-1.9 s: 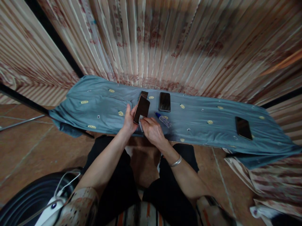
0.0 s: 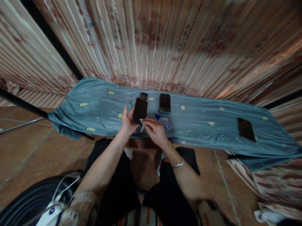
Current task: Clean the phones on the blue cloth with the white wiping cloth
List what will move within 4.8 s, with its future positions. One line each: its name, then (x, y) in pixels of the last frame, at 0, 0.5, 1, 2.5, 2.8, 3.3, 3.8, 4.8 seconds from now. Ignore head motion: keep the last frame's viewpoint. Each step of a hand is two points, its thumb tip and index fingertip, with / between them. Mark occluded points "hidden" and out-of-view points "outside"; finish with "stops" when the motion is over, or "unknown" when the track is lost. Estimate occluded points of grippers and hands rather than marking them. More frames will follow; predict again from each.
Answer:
rose-gold folding phone with checkered cover: (140, 112) (141, 114) (147, 118) (145, 120) (143, 122) (142, 121) (138, 118) (143, 123)
white wiping cloth: (143, 125) (149, 122) hidden (155, 121) (152, 122) (150, 123) (155, 119) (145, 114)
left hand: (125, 106)/(139, 104) (130, 107)/(140, 106) (139, 112)/(146, 110) (135, 114)/(145, 113) (131, 111)/(143, 112) (130, 110)/(142, 111) (128, 109)/(139, 108) (138, 111)/(149, 111)
right hand: (145, 125)/(139, 123) (150, 119)/(147, 117) unknown

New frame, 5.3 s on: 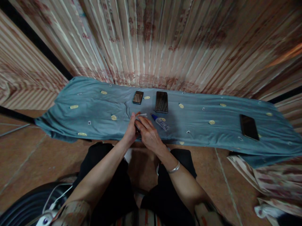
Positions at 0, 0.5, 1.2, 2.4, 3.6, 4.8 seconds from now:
rose-gold folding phone with checkered cover: (138, 126) (140, 120) (144, 120) (146, 113) (160, 109) (161, 98)
white wiping cloth: (142, 116) (144, 114) (144, 112) (144, 116) (167, 112) hidden
left hand: (134, 114)/(142, 113) (138, 112)/(144, 111) (142, 109)/(146, 110) (142, 106)/(146, 109) (158, 101)/(159, 104) (158, 95)/(158, 91)
right hand: (141, 128)/(133, 121) (142, 127)/(135, 119) (148, 121)/(142, 110) (148, 123)/(141, 116) (170, 112)/(167, 108) unknown

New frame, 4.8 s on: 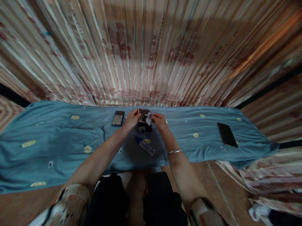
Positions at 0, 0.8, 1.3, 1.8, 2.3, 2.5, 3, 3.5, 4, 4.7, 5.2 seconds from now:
white wiping cloth: hidden hidden (139, 129) (116, 150) (120, 145) (117, 143) (122, 144) (116, 148) (117, 147) (123, 146) (133, 139)
clear spray bottle with blue cap: (146, 146) (146, 146) (146, 146) (141, 144) (141, 151) (138, 155) (130, 147) (122, 148) (125, 148) hidden hidden

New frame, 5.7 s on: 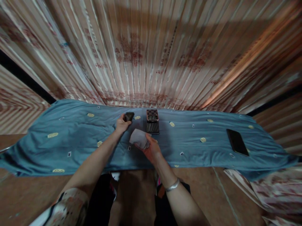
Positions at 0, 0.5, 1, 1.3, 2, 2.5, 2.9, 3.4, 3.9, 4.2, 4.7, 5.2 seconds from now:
white wiping cloth: (139, 139) (143, 137) (144, 137) (140, 137) (125, 138) (122, 142) (124, 140) (126, 139) (118, 148) (124, 141) (126, 140) (128, 140)
small black phone: (130, 126) (134, 137) (132, 142) (126, 144) (123, 148) (120, 149) (122, 150) (123, 150) (122, 151) (121, 151) (122, 151) (123, 145)
right hand: (144, 133)/(144, 134) (146, 132)/(144, 133) (137, 135)/(138, 135) (133, 137)/(133, 137) (124, 147)/(123, 134) (123, 152)/(121, 139) (127, 148)/(122, 138) (128, 145)/(122, 139) (117, 158)/(110, 152) (125, 148)/(119, 140) (129, 143)/(125, 133) (131, 143)/(129, 132)

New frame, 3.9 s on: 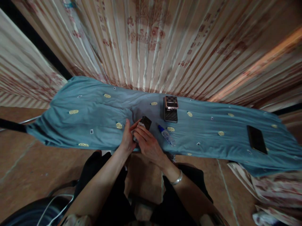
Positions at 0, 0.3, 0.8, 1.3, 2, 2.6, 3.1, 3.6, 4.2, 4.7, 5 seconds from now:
white wiping cloth: (138, 131) (143, 124) (145, 124) (147, 124) (140, 130) (139, 129) (136, 131) (140, 128) (141, 126) (147, 124) (145, 125)
small black phone: (141, 134) (140, 134) (141, 134) (141, 128) (136, 124) (138, 123) (142, 122) (145, 122) (144, 121) (143, 128) (141, 132)
right hand: (138, 139)/(131, 134) (144, 131)/(138, 123) (149, 127)/(145, 116) (151, 128)/(149, 116) (141, 138)/(139, 124) (140, 135)/(137, 128) (138, 136)/(134, 129) (142, 132)/(139, 124) (144, 132)/(138, 123) (150, 128)/(146, 119) (147, 131)/(143, 120)

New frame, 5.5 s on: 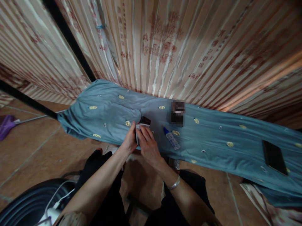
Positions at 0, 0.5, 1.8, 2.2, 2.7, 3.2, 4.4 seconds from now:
white wiping cloth: (140, 129) (142, 123) (140, 121) (141, 120) (142, 120) (143, 121) (149, 132)
small black phone: (144, 124) (138, 130) (135, 129) (134, 131) (135, 131) (137, 132) (140, 129)
left hand: (136, 122)/(143, 123) (136, 125)/(141, 123) (132, 120)/(141, 120) (133, 119)/(141, 124) (135, 119)/(142, 123) (138, 121)/(143, 129) (136, 120)/(144, 129)
right hand: (142, 139)/(135, 129) (143, 131)/(139, 120) (141, 127)/(137, 118) (138, 134)/(132, 126) (139, 134)/(132, 126) (142, 131)/(136, 127) (155, 125)/(150, 125)

